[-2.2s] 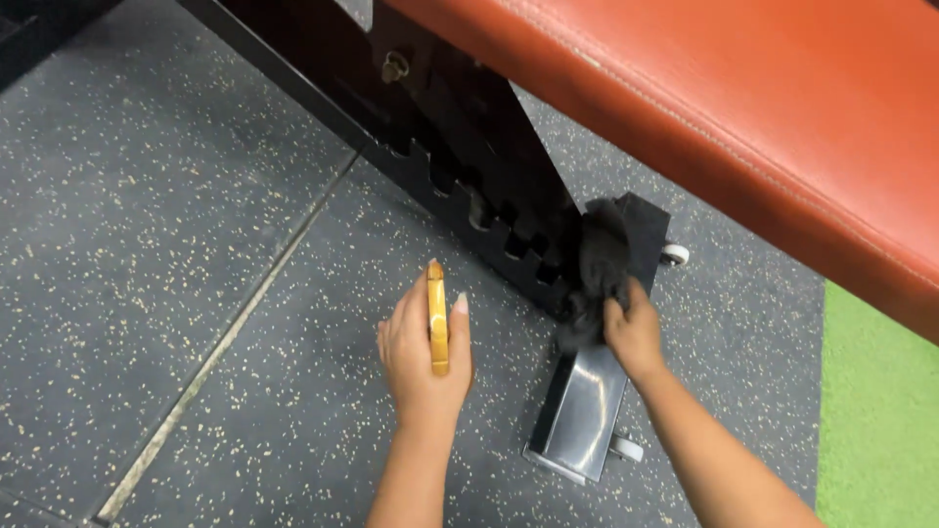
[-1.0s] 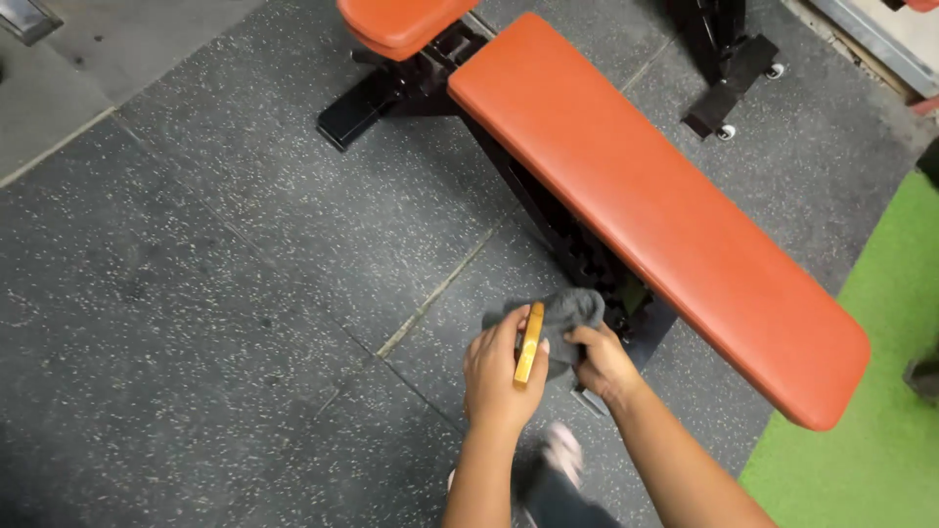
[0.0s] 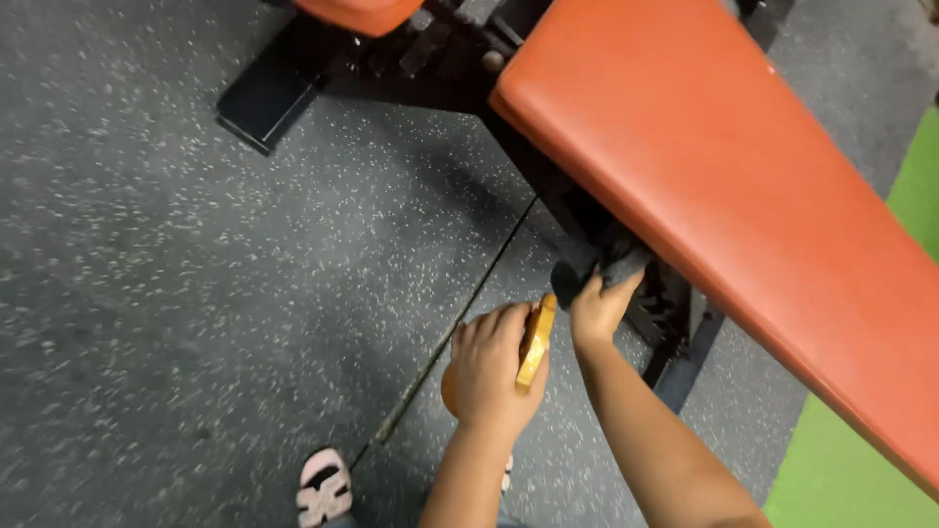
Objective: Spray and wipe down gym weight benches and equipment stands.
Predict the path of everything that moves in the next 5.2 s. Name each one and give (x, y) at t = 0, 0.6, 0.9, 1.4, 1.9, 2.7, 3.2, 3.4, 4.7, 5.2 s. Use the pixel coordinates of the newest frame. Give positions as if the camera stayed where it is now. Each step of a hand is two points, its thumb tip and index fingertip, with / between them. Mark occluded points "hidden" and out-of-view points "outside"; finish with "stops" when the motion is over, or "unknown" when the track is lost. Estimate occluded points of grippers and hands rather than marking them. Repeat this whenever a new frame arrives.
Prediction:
amber spray bottle with gold nozzle: (531, 352) (542, 320) (574, 312) (576, 306) (543, 313) (527, 317) (521, 331) (508, 337) outside hidden
dark gray cleaning cloth: (605, 270) (714, 196) (690, 203) (679, 214) (645, 262) (653, 230) (674, 250) (683, 286) outside outside
left hand: (542, 346)/(529, 309) (556, 314)/(550, 281) (597, 304)/(588, 272) (596, 298)/(586, 270) (566, 304)/(552, 269) (552, 307)/(536, 269) (543, 320)/(530, 282) (531, 324)/(517, 284) outside unknown
right hand: (596, 271)/(633, 248) (674, 215)/(726, 199) (654, 234)/(705, 205) (716, 177)/(733, 154) (596, 260)/(675, 239) (603, 247)/(614, 223) (629, 268)/(621, 243) (618, 294)/(618, 280) (573, 525)/(595, 496) unknown

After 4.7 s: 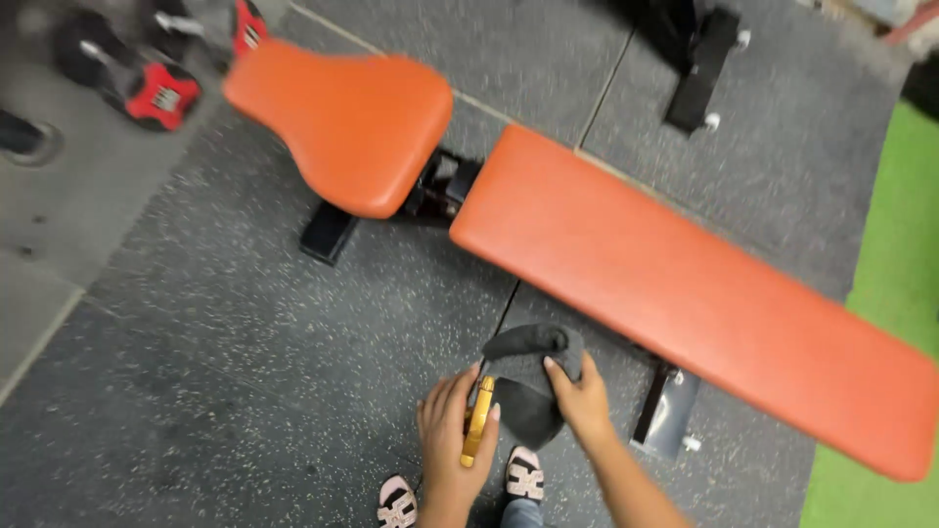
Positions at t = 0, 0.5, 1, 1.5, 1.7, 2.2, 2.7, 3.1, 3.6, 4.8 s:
amber spray bottle with gold nozzle: (477, 425) outside outside outside outside outside outside outside outside outside
dark gray cleaning cloth: (531, 378) (593, 365) (421, 375) (228, 267) (195, 199) (256, 82) outside outside outside outside
left hand: (491, 410)/(471, 368) outside/(404, 454) outside outside outside outside outside outside outside outside
right hand: (546, 365)/(562, 356) (653, 381)/(609, 349) (493, 324)/(442, 291) (230, 267)/(248, 199) (185, 182)/(211, 131) (245, 24)/(274, 18) outside outside outside outside

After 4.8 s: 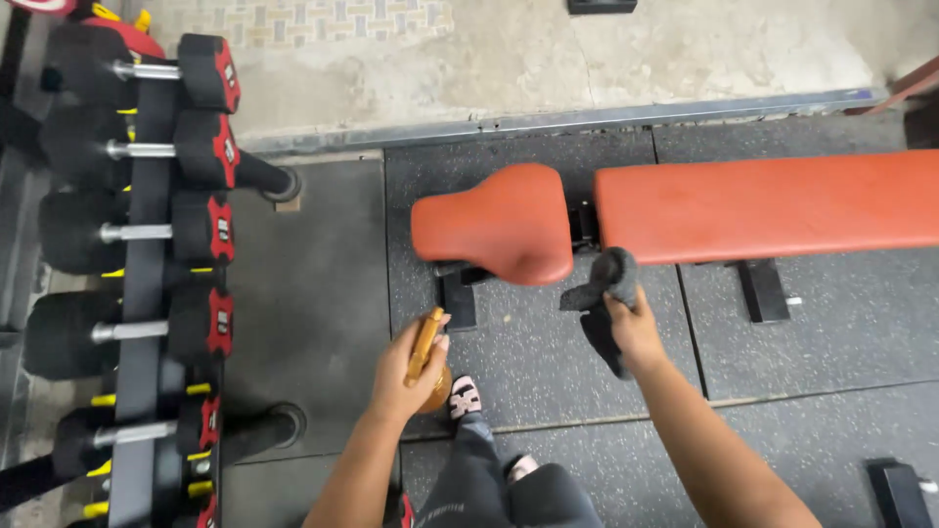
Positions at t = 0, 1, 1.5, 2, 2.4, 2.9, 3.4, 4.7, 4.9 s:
amber spray bottle with gold nozzle: (427, 361) (501, 269) (498, 269) (472, 270) (454, 254) (407, 262) (411, 256) (413, 243) (416, 243)
dark gray cleaning cloth: (606, 301) (569, 251) (573, 251) (579, 249) (570, 225) (456, 223) (495, 202) (455, 203) (456, 204)
left hand: (442, 340)/(438, 313) (509, 260)/(495, 263) (508, 260)/(499, 256) (479, 260)/(468, 261) (459, 242)/(449, 229) (407, 252)/(392, 234) (411, 245)/(402, 234) (415, 235)/(403, 219) (416, 233)/(404, 218)
right hand: (607, 292)/(610, 276) (550, 292)/(571, 248) (555, 290)/(575, 244) (559, 287)/(582, 243) (548, 227)/(558, 193) (443, 251)/(422, 221) (471, 208)/(471, 184) (448, 229)/(423, 194) (451, 232)/(428, 199)

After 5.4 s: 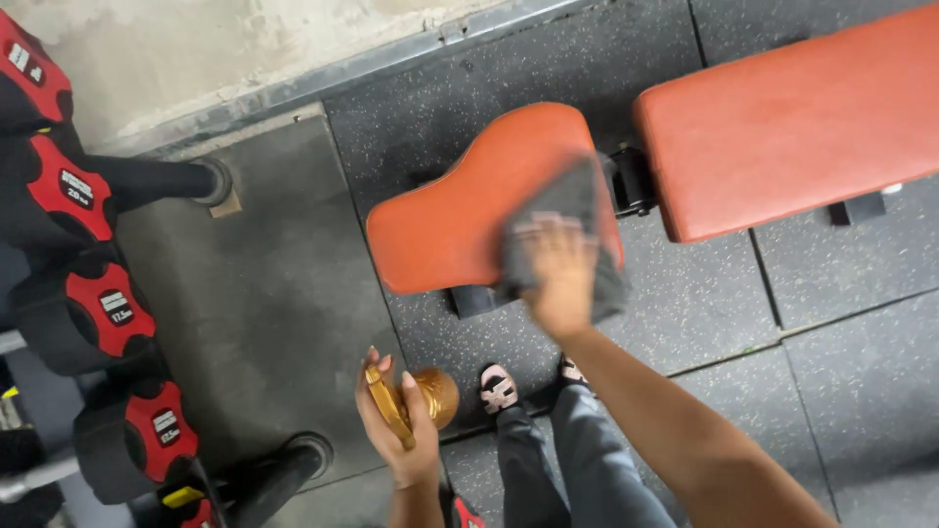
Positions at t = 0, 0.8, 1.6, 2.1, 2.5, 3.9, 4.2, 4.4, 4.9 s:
amber spray bottle with gold nozzle: (408, 403) (430, 339) (537, 164) (538, 155) (536, 163) (521, 168) (515, 163) (516, 166) (519, 173)
dark gray cleaning cloth: (565, 242) (498, 162) (619, 125) (625, 153) (632, 182) (626, 99) (559, 122) (577, 150) (607, 159)
left hand: (404, 380)/(373, 361) (418, 331)/(390, 310) (537, 139)/(520, 113) (535, 140)/(521, 114) (533, 142)/(520, 114) (518, 149)/(504, 121) (511, 145)/(496, 116) (512, 148)/(498, 117) (519, 159)/(505, 126)
right hand: (526, 297)/(519, 235) (469, 178)/(450, 141) (620, 164)/(618, 102) (611, 194)/(602, 159) (627, 227)/(611, 193) (641, 138)/(646, 85) (554, 126)/(553, 108) (583, 193)/(588, 146) (619, 183)/(614, 162)

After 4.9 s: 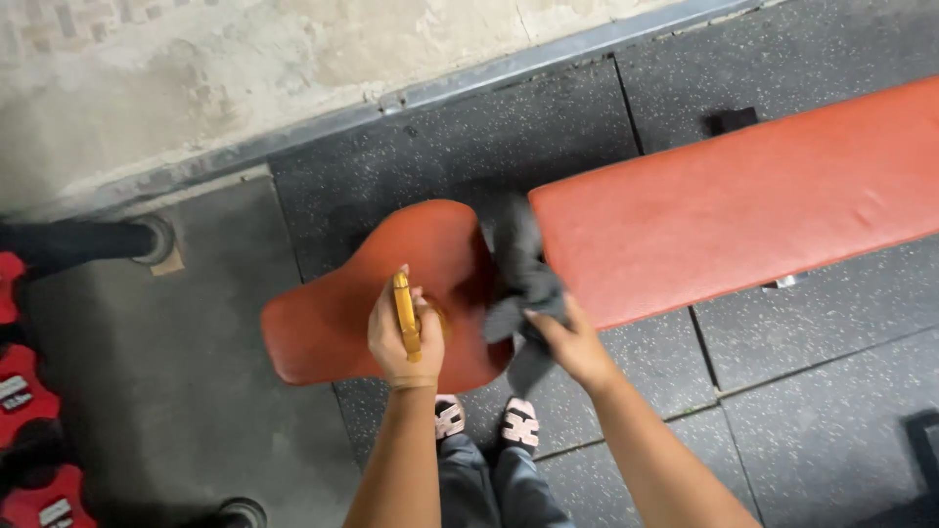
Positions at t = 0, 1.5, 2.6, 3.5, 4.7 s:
amber spray bottle with gold nozzle: (412, 317) (380, 442) (334, 401) (559, 355) (551, 334)
dark gray cleaning cloth: (521, 286) (375, 355) (417, 283) (696, 345) (541, 286)
left hand: (415, 302)/(401, 272) (392, 431)/(381, 381) (332, 398)/(313, 348) (570, 335)/(573, 309) (565, 311)/(556, 276)
right hand: (530, 312)/(529, 288) (381, 366)/(376, 348) (401, 332)/(392, 289) (732, 387)/(727, 377) (535, 357)/(529, 312)

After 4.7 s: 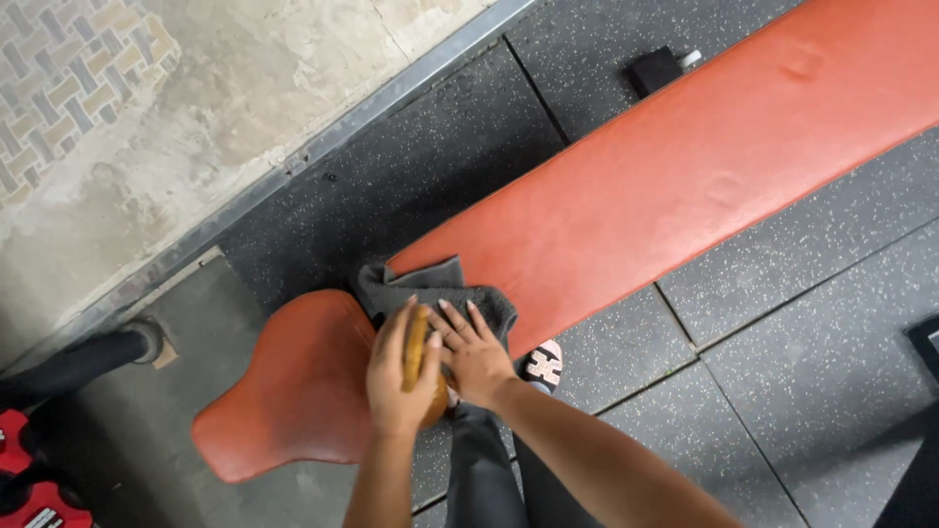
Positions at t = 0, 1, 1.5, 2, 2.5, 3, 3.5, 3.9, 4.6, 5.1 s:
amber spray bottle with gold nozzle: (420, 364) (402, 353) (403, 354) (394, 353) (398, 339) (390, 338) (390, 344) (379, 347) (401, 358) (469, 361)
dark gray cleaning cloth: (437, 298) (489, 320) (565, 199) (559, 198) (486, 293) (633, 218) (483, 279) (496, 216) (556, 203) (550, 314)
left hand: (430, 335)/(409, 303) (407, 332)/(392, 308) (404, 336)/(390, 300) (392, 341)/(380, 306) (399, 328)/(383, 296) (390, 326)/(377, 292) (388, 332)/(373, 301) (378, 335)/(361, 302) (401, 344)/(383, 311) (470, 349)/(457, 307)
right hand: (451, 370)/(432, 328) (506, 371)/(478, 342) (519, 251)/(513, 187) (543, 245)/(532, 188) (486, 362)/(473, 308) (606, 279)/(642, 234) (469, 318)/(420, 281) (453, 243)/(445, 193) (530, 212)/(525, 166) (539, 367)/(514, 318)

